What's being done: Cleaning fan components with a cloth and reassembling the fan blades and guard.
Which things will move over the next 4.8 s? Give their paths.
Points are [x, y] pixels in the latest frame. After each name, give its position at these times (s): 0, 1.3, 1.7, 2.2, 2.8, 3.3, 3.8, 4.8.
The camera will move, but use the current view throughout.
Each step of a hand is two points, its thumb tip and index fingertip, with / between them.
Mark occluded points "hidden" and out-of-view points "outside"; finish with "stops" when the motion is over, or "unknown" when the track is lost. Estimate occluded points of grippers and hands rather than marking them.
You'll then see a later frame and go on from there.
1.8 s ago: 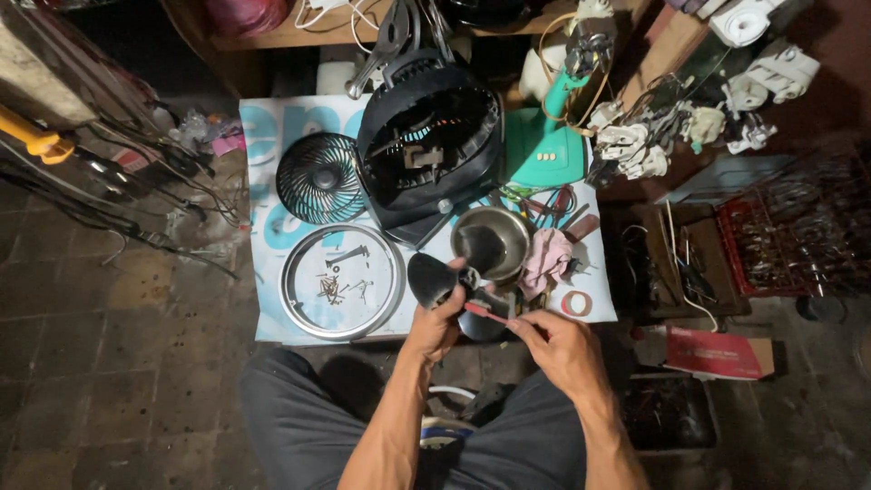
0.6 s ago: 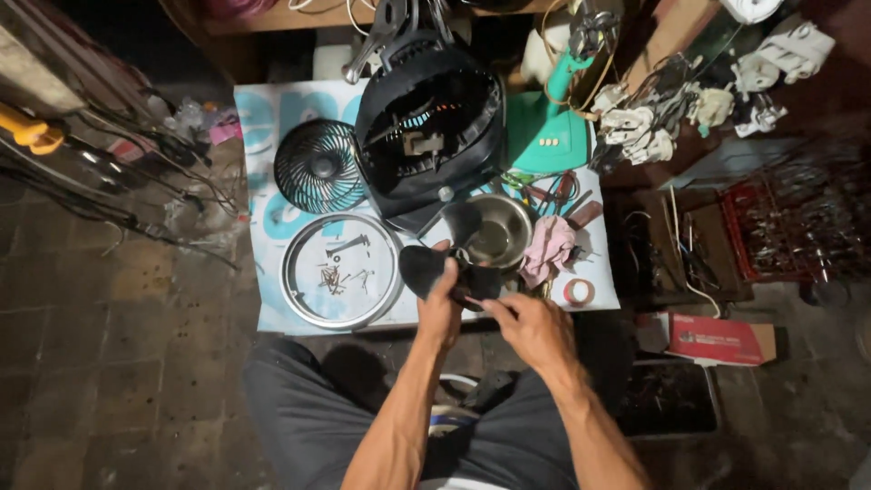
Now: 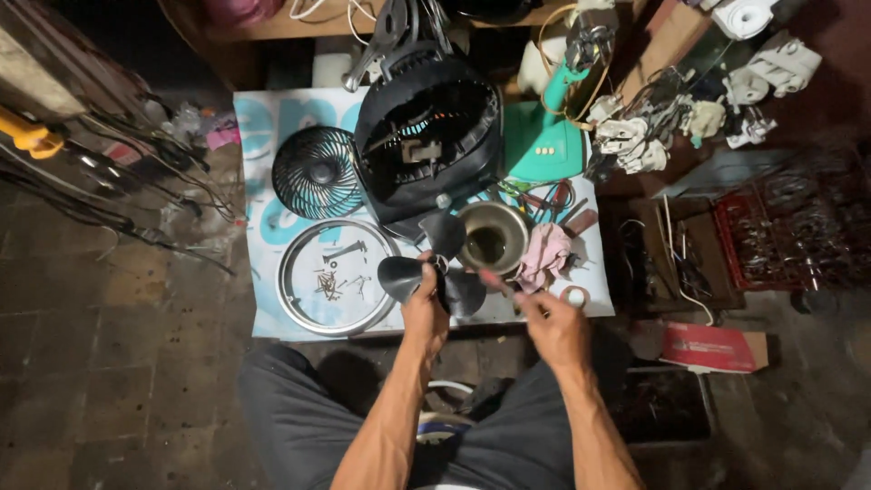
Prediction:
black three-blade fan propeller: [438, 265] [459, 301] [457, 290] [449, 287] [463, 299] [469, 289] [475, 292] [433, 267]
red toothbrush: [505, 289] [512, 269] [514, 275] [510, 276] [518, 267] [491, 288] [478, 308] [501, 290]
left hand: [429, 258]/[430, 247] [473, 292]/[478, 314] [460, 275]/[464, 306] [436, 282]/[451, 297] [471, 285]/[467, 313] [475, 314]/[471, 268] [428, 283]/[457, 271] [440, 267]/[432, 256]
right hand: [521, 303]/[524, 307] [525, 277]/[529, 283] [525, 288]/[529, 294] [525, 290]/[529, 296] [533, 282]/[536, 287] [513, 307]/[506, 307] [492, 317]/[489, 316] [510, 307]/[508, 310]

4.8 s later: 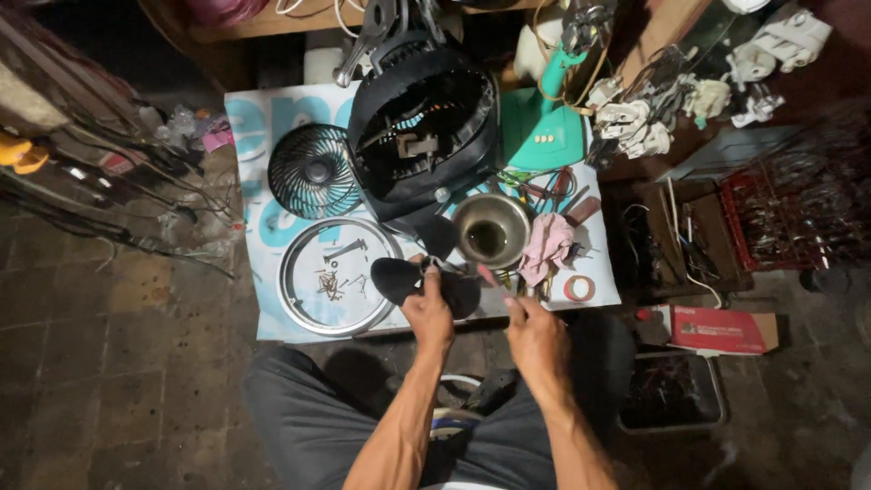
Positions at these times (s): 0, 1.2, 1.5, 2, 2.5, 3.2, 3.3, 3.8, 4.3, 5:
black three-blade fan propeller: [430, 268] [446, 262] [444, 246] [478, 242] [478, 235] [470, 246] [472, 243] [480, 247] [479, 256] [465, 239]
red toothbrush: [501, 289] [505, 245] [516, 246] [508, 258] [507, 262] [504, 245] [503, 244] [510, 261] [513, 256] [513, 238]
left hand: [438, 267]/[430, 257] [452, 273]/[443, 270] [451, 255]/[437, 240] [489, 250]/[481, 228] [486, 244]/[477, 212] [482, 254]/[475, 261] [481, 243]/[482, 251] [484, 277]/[483, 221] [485, 256]/[486, 260] [476, 240]/[467, 236]
right hand: [511, 305]/[509, 308] [513, 247]/[510, 255] [528, 261]/[524, 257] [522, 272]/[520, 262] [516, 262]/[515, 265] [525, 242]/[519, 240] [525, 246]/[521, 240] [524, 270]/[515, 267] [538, 265]/[533, 264] [542, 252]/[534, 246]

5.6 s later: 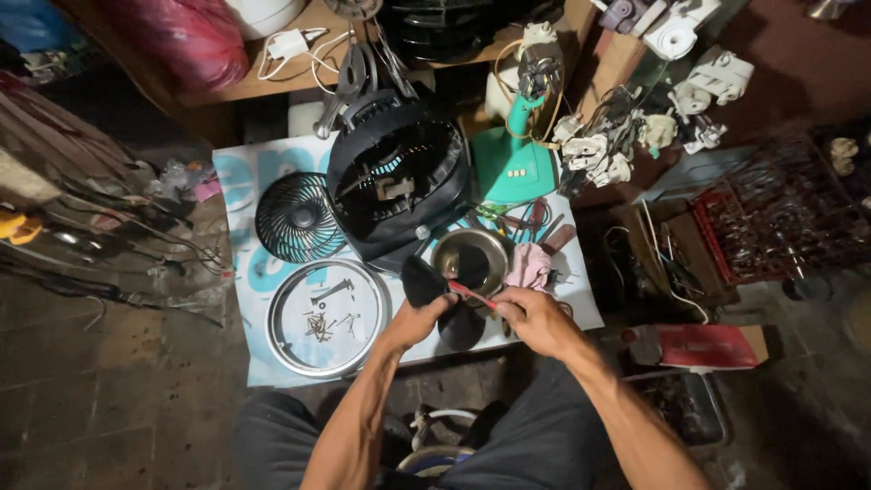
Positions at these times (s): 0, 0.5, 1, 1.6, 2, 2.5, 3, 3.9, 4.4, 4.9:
black three-blade fan propeller: [453, 290] [448, 294] [432, 283] [425, 314] [433, 332] [480, 367] [393, 359] [419, 301] [454, 286] [455, 277]
red toothbrush: [478, 297] [479, 294] [497, 276] [492, 286] [492, 286] [492, 286] [480, 286] [488, 282] [485, 289] [490, 277]
pink cloth: [528, 267] [528, 267] [528, 267] [522, 277] [543, 272] [517, 289] stops
left hand: [454, 300]/[450, 289] [462, 312]/[455, 304] [443, 292]/[432, 276] [432, 332]/[426, 287] [440, 342]/[448, 327] [484, 390]/[470, 393] [399, 356]/[406, 344] [438, 305]/[435, 306] [468, 304]/[466, 285] [468, 291]/[464, 273]
right hand: [502, 307]/[493, 306] [501, 310]/[493, 305] [513, 294]/[509, 285] [529, 280]/[535, 265] [570, 271]/[575, 265] [536, 284]/[544, 268] [485, 300]/[487, 290] [507, 303]/[503, 292] [505, 307]/[507, 308] [507, 297]/[499, 289]

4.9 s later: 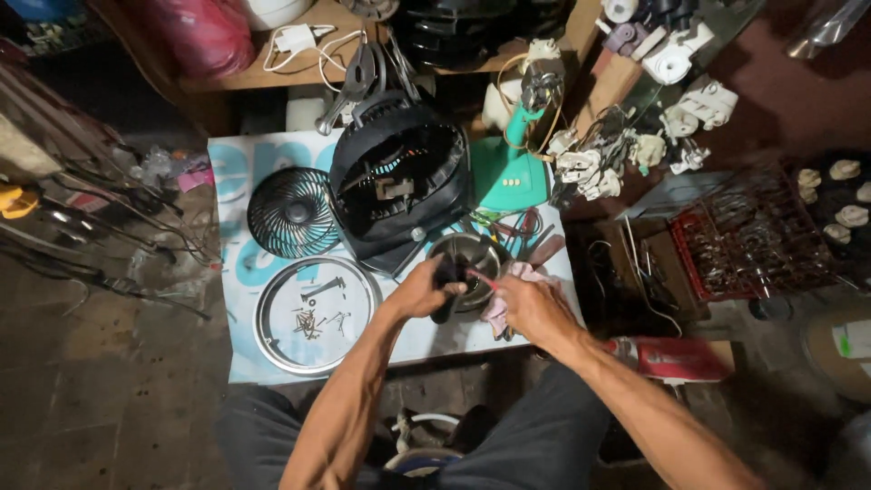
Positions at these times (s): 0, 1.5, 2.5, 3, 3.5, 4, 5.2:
black three-blade fan propeller: [452, 276] [480, 276] [418, 324] [402, 317] [436, 373] [428, 371] hidden
red toothbrush: [485, 279] hidden [409, 319] stops
pink cloth: [516, 284] [546, 315] [459, 307] [426, 337] [449, 326] [441, 341] [420, 353]
left hand: [465, 291]/[461, 273] [495, 296]/[490, 264] [405, 318]/[425, 301] [379, 321]/[401, 301] [413, 347]/[442, 343] [394, 351]/[430, 366] [460, 371]/[434, 324]
right hand: [501, 299]/[493, 291] [583, 320]/[580, 310] [464, 314]/[469, 287] [417, 362]/[417, 333] [440, 338]/[436, 307] [447, 315]/[431, 312] [397, 404]/[401, 352]

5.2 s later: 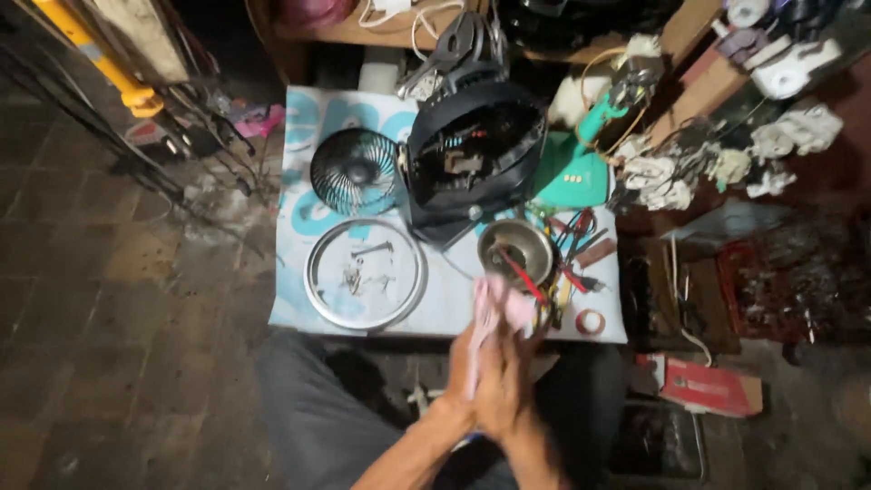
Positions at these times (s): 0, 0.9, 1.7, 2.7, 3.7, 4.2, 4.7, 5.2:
black three-blade fan propeller: hidden [479, 345] [481, 370] [465, 334] [477, 346] [477, 345] [483, 354] [453, 320]
pink cloth: [495, 312] [536, 331] [511, 320] [521, 348] [513, 365] [509, 364] [523, 372] [460, 331]
left hand: [518, 340]/[500, 291] [479, 353]/[495, 316] [481, 357]/[502, 356] [443, 315]/[475, 313] [463, 341]/[484, 333] [463, 338]/[485, 333] [482, 388]/[481, 330] [424, 356]/[467, 305]
right hand: [463, 358]/[470, 311] [537, 325]/[526, 340] [503, 327]/[510, 312] [512, 367]/[520, 336] [499, 369]/[493, 356] [501, 366]/[490, 359] [502, 365]/[506, 367] [462, 363]/[448, 337]

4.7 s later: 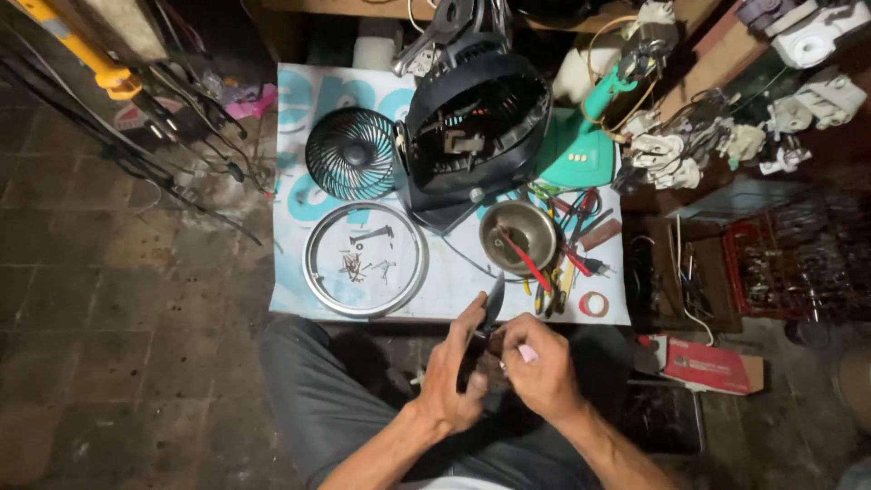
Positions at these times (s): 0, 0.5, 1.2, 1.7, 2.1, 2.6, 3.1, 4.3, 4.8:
black three-blade fan propeller: [483, 338] [452, 302] [466, 319] [485, 336] [504, 354] [479, 291] [486, 308] [463, 292] [469, 291]
pink cloth: [524, 354] [459, 314] [480, 324] [469, 327] [528, 267] [522, 314] [535, 271] [509, 313] [521, 278]
left hand: [483, 373]/[482, 312] [422, 340]/[466, 286] [431, 337]/[487, 336] [483, 357]/[498, 360] [515, 367]/[515, 344] [429, 300]/[463, 285] [449, 315]/[480, 293] [423, 303]/[457, 283] [408, 291]/[456, 280]
right hand: [502, 347]/[507, 349] [462, 346]/[447, 319] [474, 323]/[474, 307] [466, 322]/[467, 312] [554, 226]/[546, 232] [485, 331]/[523, 280] [541, 282]/[546, 258] [492, 379]/[473, 319] [532, 289]/[533, 262]

